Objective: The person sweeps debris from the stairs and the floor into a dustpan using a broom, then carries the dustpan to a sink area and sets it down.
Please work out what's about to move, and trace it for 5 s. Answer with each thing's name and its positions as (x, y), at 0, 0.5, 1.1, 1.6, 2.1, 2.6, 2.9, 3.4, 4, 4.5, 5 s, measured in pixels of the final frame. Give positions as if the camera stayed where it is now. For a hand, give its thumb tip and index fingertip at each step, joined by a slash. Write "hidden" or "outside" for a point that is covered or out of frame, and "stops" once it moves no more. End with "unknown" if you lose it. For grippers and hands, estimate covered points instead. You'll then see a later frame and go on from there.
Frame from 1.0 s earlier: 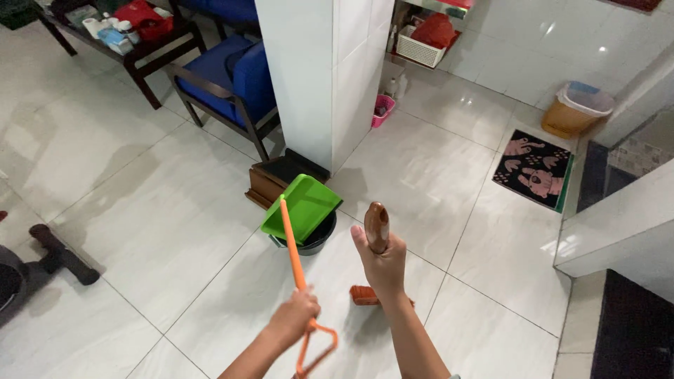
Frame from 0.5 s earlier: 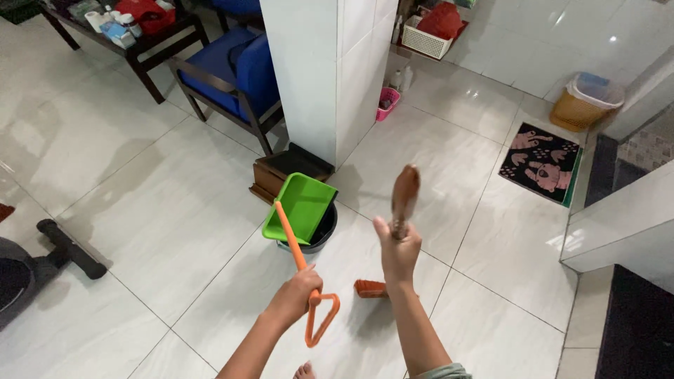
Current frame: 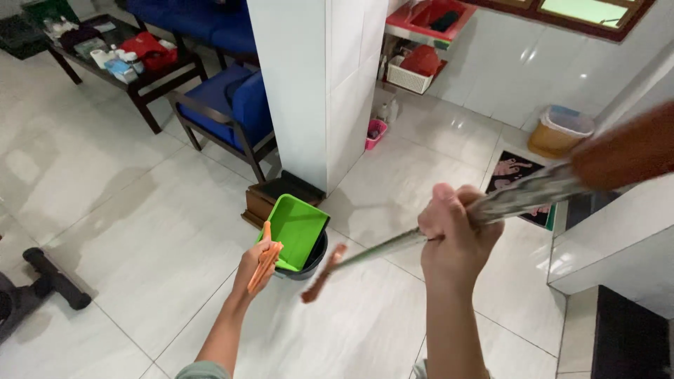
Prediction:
green dustpan with orange handle: (294, 231) (294, 230) (289, 229) (290, 232) (295, 232) (286, 229) (284, 232) (274, 222) (248, 218) (354, 152) (432, 130)
broom with metal pole and brown grip: (434, 230) (371, 227) (377, 234) (373, 253) (344, 271) (343, 246) (337, 250) (338, 233) (406, 243) (475, 155) (520, 100)
left hand: (276, 254)/(282, 252) (263, 257)/(268, 257) (262, 263)/(268, 262) (262, 255)/(268, 261) (273, 255)/(278, 250) (268, 234)/(275, 243) (267, 230)/(272, 240) (261, 226)/(266, 237) (262, 181)/(267, 170) (337, 111)/(349, 102) (416, 96)/(427, 74)
right hand: (438, 194)/(447, 221) (358, 208)/(370, 230) (374, 207)/(389, 233) (362, 234)/(377, 257) (334, 247)/(338, 262) (326, 229)/(333, 251) (327, 224)/(341, 251) (346, 211)/(356, 241) (454, 219)/(451, 241) (485, 119)/(481, 137) (530, 78)/(531, 91)

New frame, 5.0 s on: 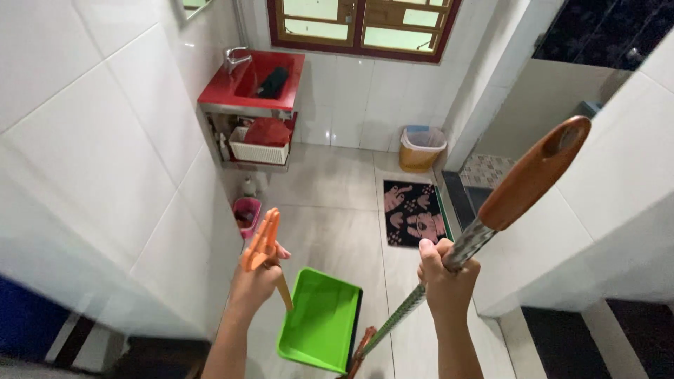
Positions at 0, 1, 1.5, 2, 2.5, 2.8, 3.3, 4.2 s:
green dustpan with orange handle: (319, 319) (316, 128) (315, 91) (306, 73) (297, 53) (296, 54) (309, 37) outside
broom with metal pole and brown grip: (427, 286) (354, 61) (342, 25) (319, 20) (299, 12) (281, 17) (273, 27) hidden
left hand: (275, 267)/(279, 229) (324, 78)/(320, 89) (314, 51)/(311, 53) (306, 46)/(303, 47) (292, 40)/(286, 44) (286, 47)/(280, 49) (284, 25)/(277, 21) (311, 4)/(300, 2)
right hand: (424, 243)/(436, 271) (355, 43)/(360, 53) (339, 12)/(342, 19) (312, 11)/(318, 18) (288, 5)/(297, 14) (272, 13)/(278, 18) (274, 31)/(271, 21) (304, 12)/(289, 9)

